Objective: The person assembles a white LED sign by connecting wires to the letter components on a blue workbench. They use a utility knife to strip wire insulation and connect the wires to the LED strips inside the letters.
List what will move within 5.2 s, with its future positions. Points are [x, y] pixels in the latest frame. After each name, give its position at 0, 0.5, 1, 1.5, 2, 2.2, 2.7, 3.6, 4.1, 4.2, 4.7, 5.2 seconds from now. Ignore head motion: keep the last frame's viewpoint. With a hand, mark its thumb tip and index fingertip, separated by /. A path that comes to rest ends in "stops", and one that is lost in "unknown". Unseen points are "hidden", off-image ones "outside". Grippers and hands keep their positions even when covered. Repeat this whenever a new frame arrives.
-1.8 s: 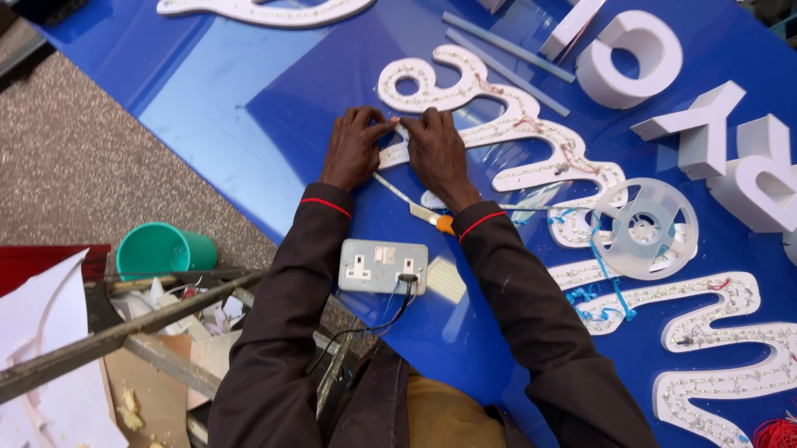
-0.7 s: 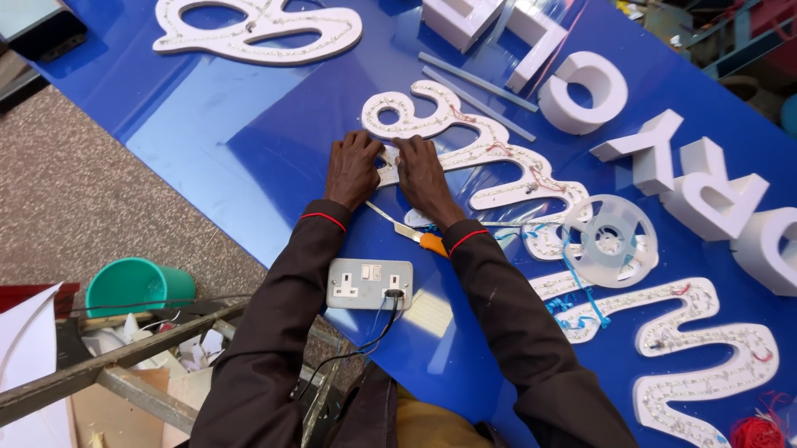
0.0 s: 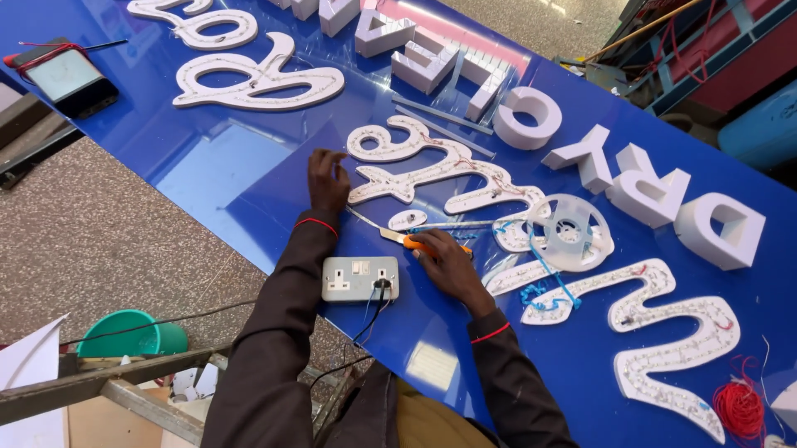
orange utility knife: [417, 244] [427, 235] [410, 230] [515, 254] [444, 209] [455, 217] [594, 272] [628, 312] stops
translucent plastic LED strip reel: [568, 231] [568, 231] [568, 231] [568, 231] [568, 231] [568, 231] [567, 245] [577, 325] [587, 333] stops
white LED strip: [362, 218] [352, 183] [356, 208] [368, 219] [404, 196] [404, 211] [463, 234] [469, 277] [471, 283] [475, 283] [485, 261] [447, 238]
tangled blue tape backing: [538, 295] [538, 295] [538, 295] [538, 295] [538, 295] [538, 295] [521, 276] [513, 326] [513, 326] [513, 326] [520, 320] [487, 312]
left hand: [338, 167]/[346, 156] [458, 201]/[469, 191] [346, 190]/[340, 174] [360, 202]/[363, 196] [375, 193]/[379, 188] [369, 201]/[374, 199] [425, 221]/[428, 218] [449, 277]/[460, 263] [466, 284]/[474, 276] [463, 281]/[470, 275] [461, 265]/[465, 265] [438, 243]/[443, 229]
right hand: [416, 250]/[409, 238] [447, 215]/[444, 193] [420, 248]/[418, 224] [492, 254]/[500, 240] [438, 220]/[447, 204] [449, 228]/[452, 217] [573, 285]/[579, 272] [566, 285]/[583, 267] [477, 280]/[472, 282] [481, 285]/[480, 282] [507, 264]/[509, 259] [453, 241]/[446, 241]

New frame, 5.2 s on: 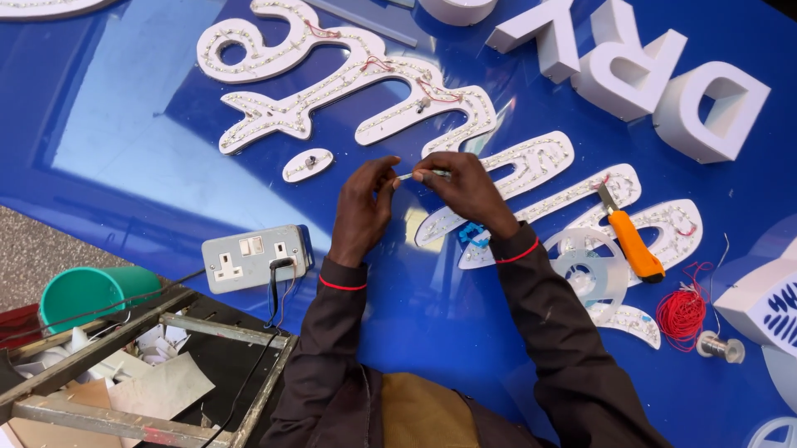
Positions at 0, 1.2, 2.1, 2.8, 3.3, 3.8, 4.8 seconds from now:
white LED strip: [406, 177] [374, 135] [379, 139] [391, 136] [395, 138] [420, 125] [421, 122]
left hand: [396, 180]/[400, 159] [354, 147]/[360, 136] [366, 152]/[372, 141] [367, 163]/[375, 150] [402, 169]/[391, 140] [406, 168]/[399, 138] [403, 161]/[418, 126]
right hand: [415, 176]/[406, 176] [391, 128]/[390, 131] [391, 129]/[388, 132] [406, 129]/[424, 125] [402, 128]/[423, 123] [436, 115]/[443, 120] [437, 122]/[441, 119]

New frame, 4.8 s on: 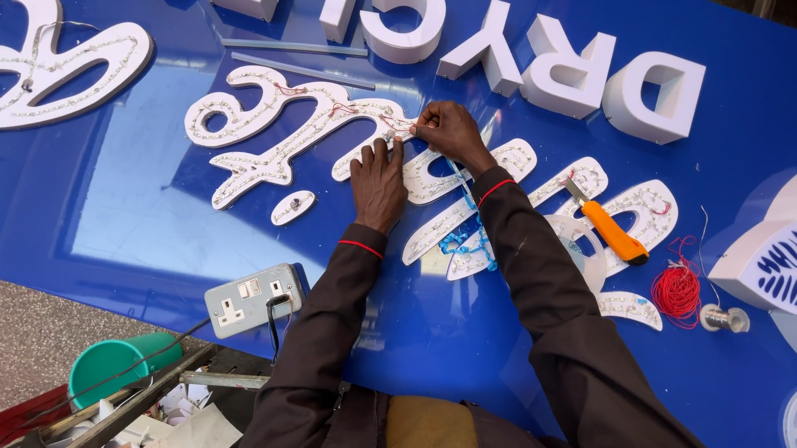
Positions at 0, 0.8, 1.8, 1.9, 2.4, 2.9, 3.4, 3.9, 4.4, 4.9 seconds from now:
orange utility knife: [610, 229] [610, 229] [606, 233] [638, 224] [430, 181] [429, 175] stops
white LED strip: [401, 136] [413, 126] [424, 138] stops
left hand: [391, 173]/[399, 140] [399, 140]/[402, 133] [402, 141]/[404, 146] [400, 141]/[405, 147] [405, 143]/[407, 146] stops
right hand: [414, 132]/[417, 130] [425, 121]/[423, 120] [612, 248]/[630, 231] [627, 241]/[649, 227] [439, 200]/[438, 181] [434, 193]/[437, 172] [431, 190]/[434, 171] stops

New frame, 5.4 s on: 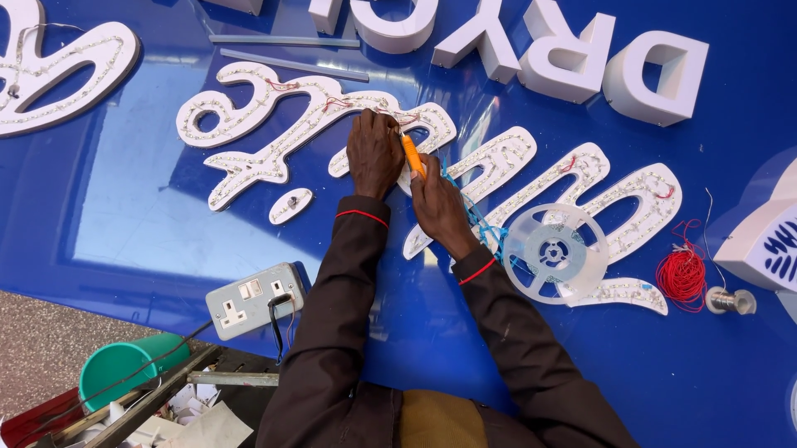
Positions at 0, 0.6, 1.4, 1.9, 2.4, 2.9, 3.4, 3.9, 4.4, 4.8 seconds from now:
orange utility knife: [412, 154] [447, 147] [456, 150] [454, 146] [450, 157] [452, 157] [474, 141] [457, 147] [429, 180] [429, 180]
translucent plastic LED strip reel: [554, 251] [554, 251] [554, 251] [554, 251] [554, 251] [554, 251] [554, 251] [554, 251] [554, 251] [496, 230]
white LED strip: [406, 126] [412, 123] [407, 119] [402, 108] [410, 111] [440, 137] [392, 162] [368, 184] [368, 190] [325, 192]
tangled blue tape backing: [488, 231] [488, 231] [488, 231] [488, 231] [488, 231] [488, 231] [437, 233] [420, 243] [458, 245] [415, 229]
left hand: [394, 129]/[392, 129] [394, 124]/[396, 126] [389, 122]/[396, 122] [386, 117]/[394, 95] [402, 112]/[392, 96] [452, 119]/[463, 95] [380, 129]/[385, 121] [353, 159]/[363, 153] [347, 163]/[349, 150] [253, 165]/[251, 155]
right hand: [417, 174]/[416, 159] [449, 169]/[449, 151] [459, 170]/[454, 153] [455, 168]/[453, 148] [463, 165]/[459, 146] [480, 160]/[464, 138] [483, 149]/[492, 120] [467, 156]/[476, 129] [381, 201]/[372, 200] [409, 222]/[404, 229]

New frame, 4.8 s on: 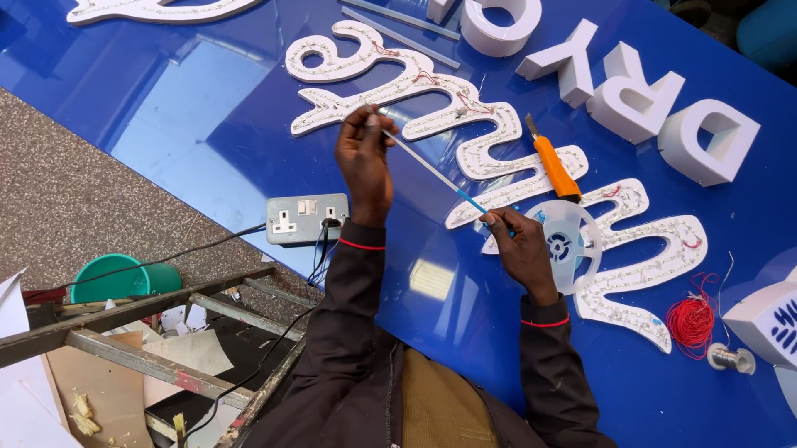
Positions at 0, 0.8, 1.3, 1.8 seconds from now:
translucent plastic LED strip reel: [558, 246] [579, 204] [592, 223] [568, 235]
white LED strip: [423, 162] [391, 174] [425, 217] [466, 217]
tangled blue tape backing: [488, 221] [489, 213] [509, 206] [494, 202]
left hand: [371, 118]/[372, 109] [274, 140]/[292, 133] [355, 143]/[366, 139] [450, 208]/[454, 206]
right hand: [490, 211]/[479, 218] [512, 217]/[512, 213] [591, 211]/[592, 205] [552, 288]/[552, 268]

